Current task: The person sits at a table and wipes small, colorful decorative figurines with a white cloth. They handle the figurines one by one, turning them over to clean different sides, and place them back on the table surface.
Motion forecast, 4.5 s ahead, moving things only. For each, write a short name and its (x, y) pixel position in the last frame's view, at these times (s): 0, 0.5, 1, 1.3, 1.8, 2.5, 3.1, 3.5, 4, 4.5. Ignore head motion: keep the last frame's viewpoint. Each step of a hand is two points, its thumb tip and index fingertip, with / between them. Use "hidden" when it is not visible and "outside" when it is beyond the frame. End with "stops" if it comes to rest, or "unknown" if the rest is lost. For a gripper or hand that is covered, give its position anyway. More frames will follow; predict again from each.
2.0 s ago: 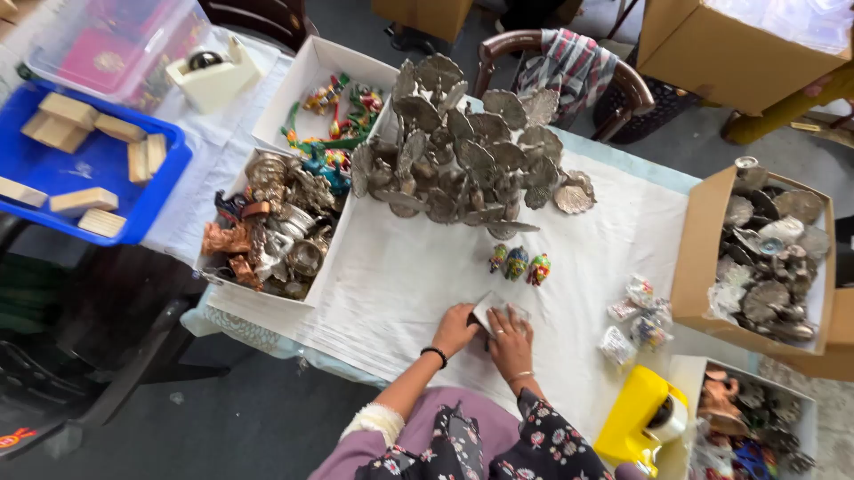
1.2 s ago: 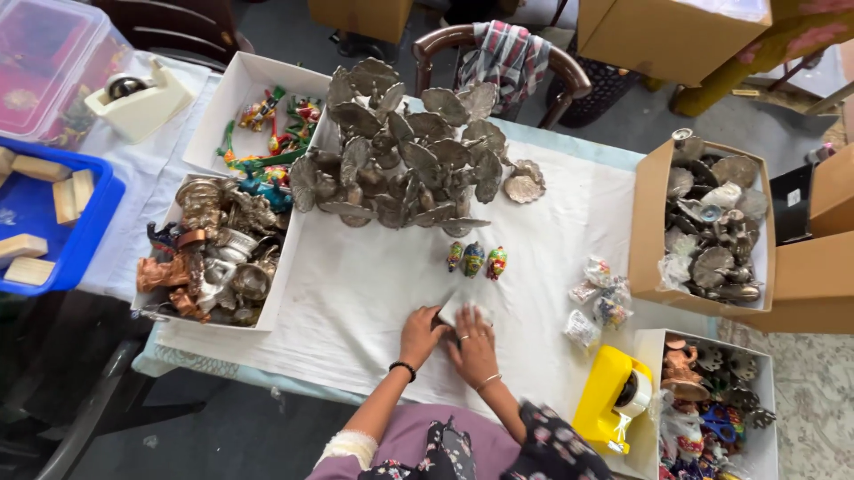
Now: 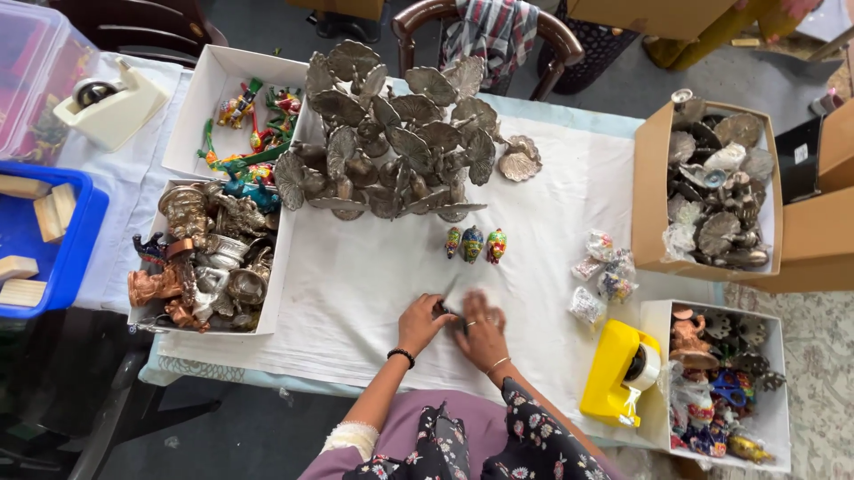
teal painted elephant figurine: (446, 313) (453, 308) (466, 306) (459, 314) (467, 314) hidden hidden hidden hidden hidden
small white cloth: (467, 296) (479, 289) (507, 291) (489, 309) (470, 306) (471, 306) (473, 306) (474, 305) (474, 305) (473, 312)
left hand: (456, 316)/(442, 299) (457, 317)/(443, 301) (462, 315)/(453, 302) (461, 320)/(467, 304) (467, 316)/(467, 306) (461, 303)/(462, 305) (468, 290)/(468, 290) (467, 306)/(468, 305) (468, 292)/(466, 292) (467, 313)/(469, 310)
right hand: (456, 332)/(467, 295) (460, 323)/(467, 292) (508, 298)/(513, 288) (474, 327)/(479, 300) (474, 317)/(467, 304) (474, 317)/(472, 306) (480, 308)/(478, 296) (484, 334)/(482, 315) (473, 316)/(477, 304) (486, 338)/(486, 323)

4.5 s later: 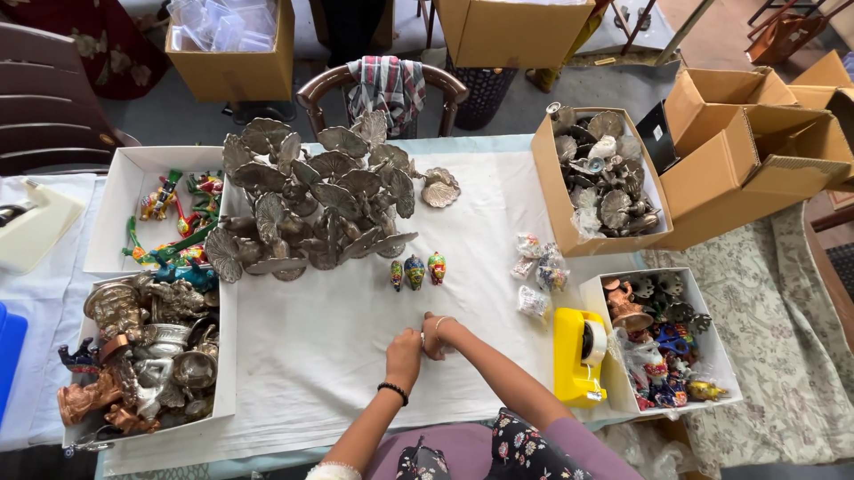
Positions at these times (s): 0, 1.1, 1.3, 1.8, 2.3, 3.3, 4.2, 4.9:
left hand: (416, 340)/(418, 337) (410, 319)/(411, 320) (413, 323)/(414, 323) (418, 352)/(420, 349) (407, 343)/(408, 340) (415, 345)/(415, 344) (419, 325)/(421, 327) (416, 328)/(418, 329)
right hand: (441, 360)/(437, 347) (428, 336)/(427, 326) (419, 339)/(421, 325) (442, 368)/(436, 354) (410, 350)/(416, 328) (426, 343)/(425, 335) (443, 347)/(441, 340) (433, 344)/(431, 335)

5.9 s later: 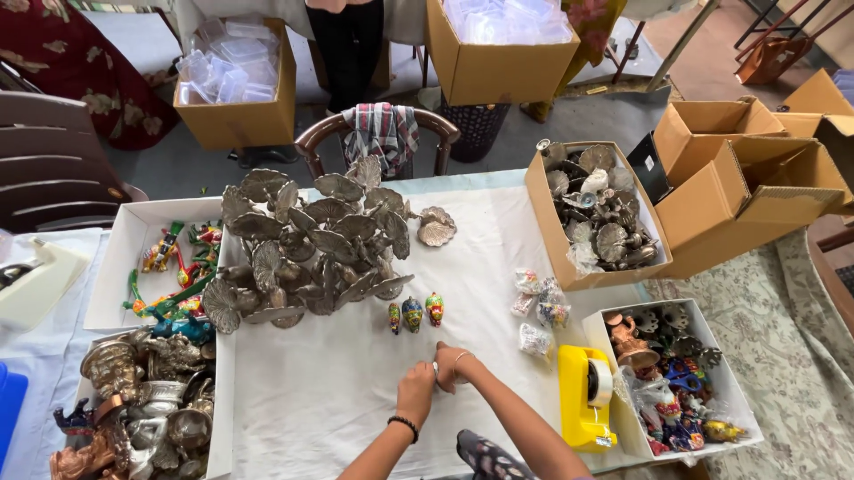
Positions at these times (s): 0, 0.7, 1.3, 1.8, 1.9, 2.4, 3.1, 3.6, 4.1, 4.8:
left hand: (427, 375)/(429, 373) (425, 365)/(429, 364) (425, 363)/(426, 365) (427, 358)/(427, 355) (425, 366)/(427, 359) (426, 369)/(426, 361) (430, 362)/(432, 361) (437, 380)/(440, 379) (435, 366)/(437, 368) (436, 362)/(436, 365)
right hand: (451, 390)/(447, 375) (436, 368)/(434, 359) (448, 387)/(448, 379) (439, 366)/(436, 353) (439, 365)/(438, 354) (448, 371)/(446, 366) (437, 370)/(439, 356) (453, 391)/(452, 378) (446, 379)/(445, 366) (447, 382)/(448, 372)

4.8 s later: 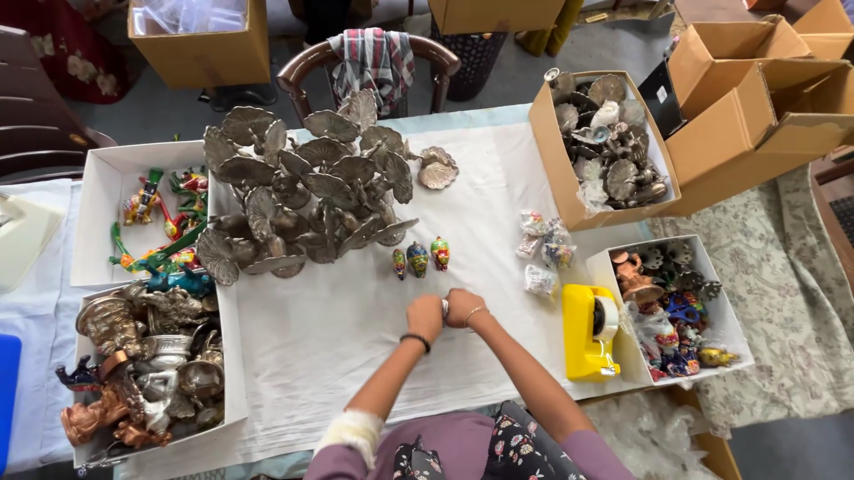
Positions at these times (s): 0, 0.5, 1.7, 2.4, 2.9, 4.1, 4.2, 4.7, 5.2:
teal painted elephant figurine: (441, 320) (439, 322) (448, 310) (443, 316) (440, 312) (423, 325) (417, 324) (415, 350) (421, 333)
small white cloth: (444, 307) (441, 318) (463, 298) hidden hidden (450, 312) (465, 296) (414, 331) (431, 336)
left hand: (434, 304)/(435, 308) (429, 318)/(431, 318) (427, 311)/(429, 311) (431, 318)/(435, 320) (432, 312)/(432, 313) (414, 313)/(429, 314) (407, 312)/(424, 308) (386, 316)/(419, 325) (394, 315)/(425, 316)
right hand: (447, 324)/(448, 314) (445, 317)/(437, 308) (463, 307)/(469, 285) (448, 323)/(439, 310) (443, 316)/(443, 311) (438, 317)/(457, 299) (449, 305)/(462, 293) (403, 334)/(407, 305) (436, 345)/(424, 330)

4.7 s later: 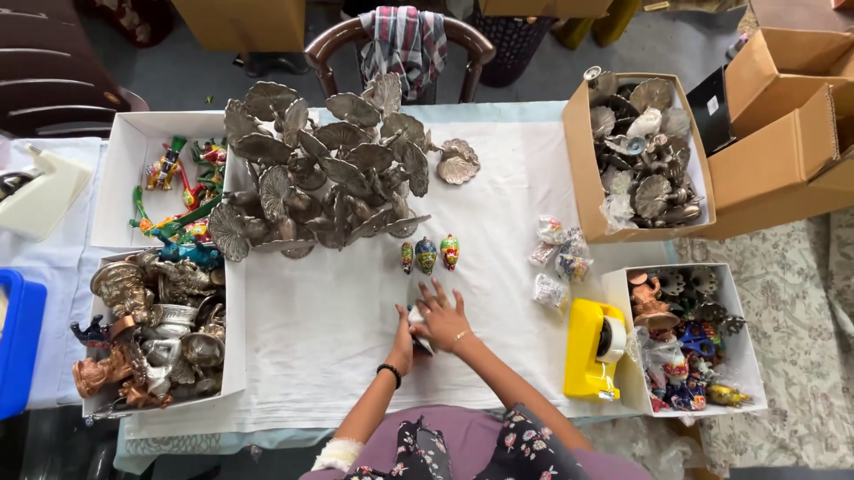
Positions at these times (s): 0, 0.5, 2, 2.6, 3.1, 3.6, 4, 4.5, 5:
teal painted elephant figurine: (419, 341) (426, 326) (427, 337) (427, 331) (426, 356) (432, 348) (442, 339) (433, 334) (428, 343)
small white cloth: (420, 324) (436, 332) (445, 340) (457, 331) (428, 322) (439, 311) (451, 323) (435, 325) (431, 329)
left hand: (395, 304)/(426, 317) (402, 306)/(433, 310) (419, 319)/(435, 316) (416, 314)/(433, 312) (425, 323)/(436, 332) (423, 315)/(444, 341) (448, 352)/(441, 337) (431, 338)/(425, 325) (425, 342)/(426, 319)
right hand: (408, 326)/(416, 296) (440, 341)/(430, 324) (481, 434)/(483, 414) (462, 349)/(459, 335) (424, 352)/(438, 342) (432, 329)/(456, 335) (460, 326)/(450, 308) (432, 341)/(437, 335) (430, 353)/(434, 334)

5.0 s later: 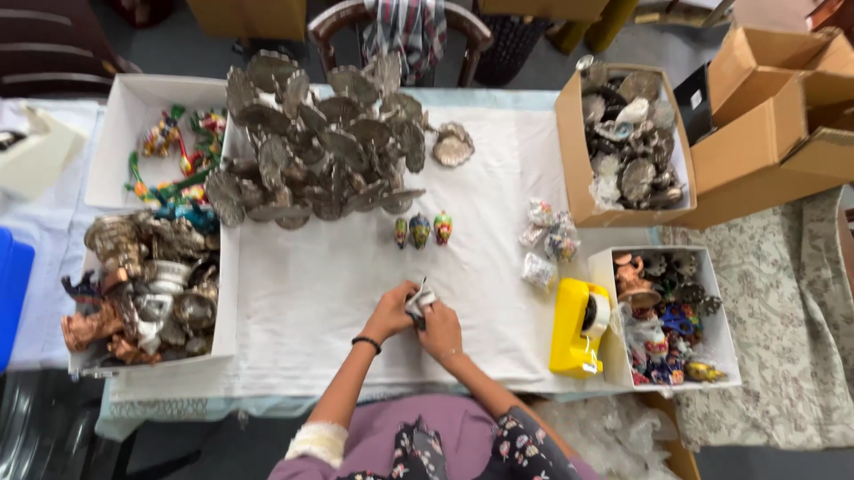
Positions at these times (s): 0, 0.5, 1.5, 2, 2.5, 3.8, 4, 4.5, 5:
teal painted elephant figurine: (418, 312) (415, 306) (443, 305) (440, 314) (420, 313) (423, 291) (418, 286) (425, 319) (408, 317)
small white cloth: (420, 301) (423, 296) (458, 301) (451, 314) (472, 287) (427, 313) (415, 305) (434, 296) hidden
left hand: (415, 311)/(417, 289) (413, 305)/(420, 290) (439, 282)/(440, 289) (436, 289)/(441, 301) (423, 289)/(420, 299) (403, 288)/(423, 293) (394, 285)/(424, 294) (417, 317)/(423, 310) (415, 313)/(419, 316)
right hand: (419, 325)/(423, 307) (409, 319)/(422, 312) (456, 295)/(449, 303) (445, 303)/(449, 314) (454, 293)/(474, 301) (423, 327)/(419, 307) (407, 301)/(406, 286) (447, 265)/(447, 289) (401, 293)/(417, 270)

